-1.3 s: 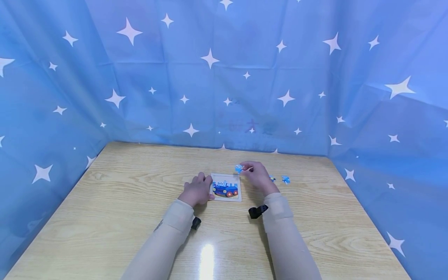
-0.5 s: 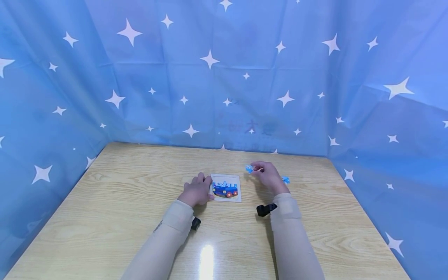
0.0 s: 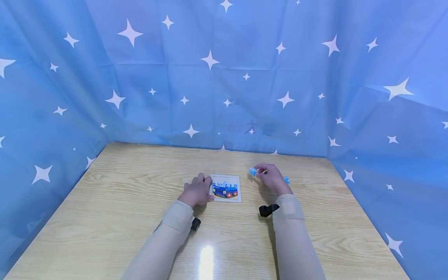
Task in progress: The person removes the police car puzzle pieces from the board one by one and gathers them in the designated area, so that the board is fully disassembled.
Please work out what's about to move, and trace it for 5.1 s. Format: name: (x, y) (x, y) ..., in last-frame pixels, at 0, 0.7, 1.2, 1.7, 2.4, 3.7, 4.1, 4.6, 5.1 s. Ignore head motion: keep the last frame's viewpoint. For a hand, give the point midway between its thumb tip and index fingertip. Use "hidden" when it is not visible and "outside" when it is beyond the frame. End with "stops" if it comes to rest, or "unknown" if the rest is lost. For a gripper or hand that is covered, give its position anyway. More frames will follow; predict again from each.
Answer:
right hand: (261, 170) (260, 176) (262, 175) (258, 177) (238, 193) (240, 192) (240, 192) stops

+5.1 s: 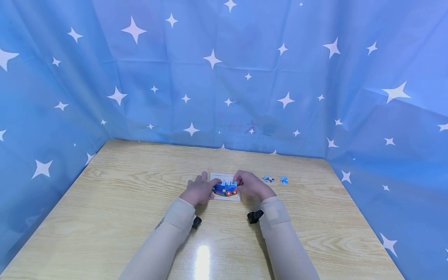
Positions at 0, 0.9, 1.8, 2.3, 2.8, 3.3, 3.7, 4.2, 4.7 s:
blue car hood puzzle piece: (232, 185) (232, 185) (233, 186) (233, 185) (234, 184) (242, 181) (252, 179) (256, 180) (257, 179)
right hand: (240, 187) (240, 187) (241, 188) (241, 187) (243, 185) (252, 182) (260, 180) (265, 181) (267, 181)

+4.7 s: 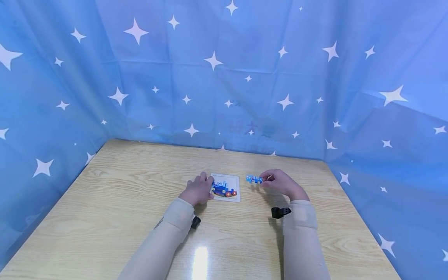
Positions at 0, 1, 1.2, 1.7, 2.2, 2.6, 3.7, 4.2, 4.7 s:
blue car hood puzzle piece: (257, 180) (264, 184) (267, 186) (277, 185) (282, 187) (285, 189) stops
right hand: (266, 181) (273, 184) (276, 187) (285, 186) (291, 188) (294, 191) (294, 189) (269, 178) (236, 188)

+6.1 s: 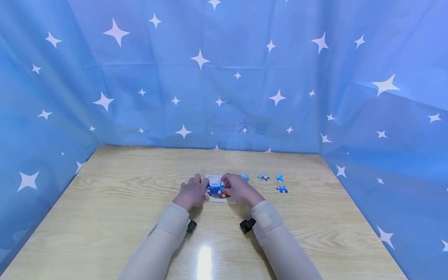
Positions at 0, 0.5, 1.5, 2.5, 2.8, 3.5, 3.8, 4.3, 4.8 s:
blue car window puzzle piece: (219, 186) (218, 186) (219, 187) (227, 185) (230, 184) (237, 185) (241, 185) (248, 185) (253, 185)
right hand: (227, 186) (227, 188) (227, 186) (234, 186) (238, 184) (244, 185) (248, 186) (256, 185) (261, 186)

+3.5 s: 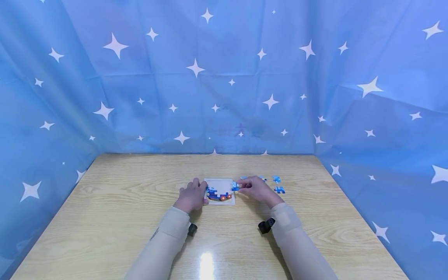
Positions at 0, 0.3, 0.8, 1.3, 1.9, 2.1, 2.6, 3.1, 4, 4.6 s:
blue car window puzzle piece: (235, 187) (239, 187) (246, 186) (250, 187) (257, 187) (259, 187) (262, 187) (263, 188) (264, 189) hidden
right hand: (242, 187) (246, 188) (254, 187) (259, 188) (266, 187) (267, 187) (271, 188) (272, 188) (270, 190) (255, 182)

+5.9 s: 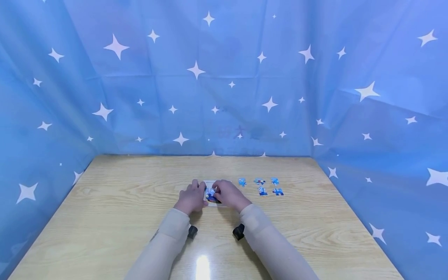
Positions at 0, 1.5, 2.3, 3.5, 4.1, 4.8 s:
blue car rear puzzle piece: (211, 192) (210, 190) (213, 191) (225, 190) (231, 191) (239, 191)
right hand: (218, 192) (216, 193) (221, 191) (232, 191) (239, 191) (246, 192)

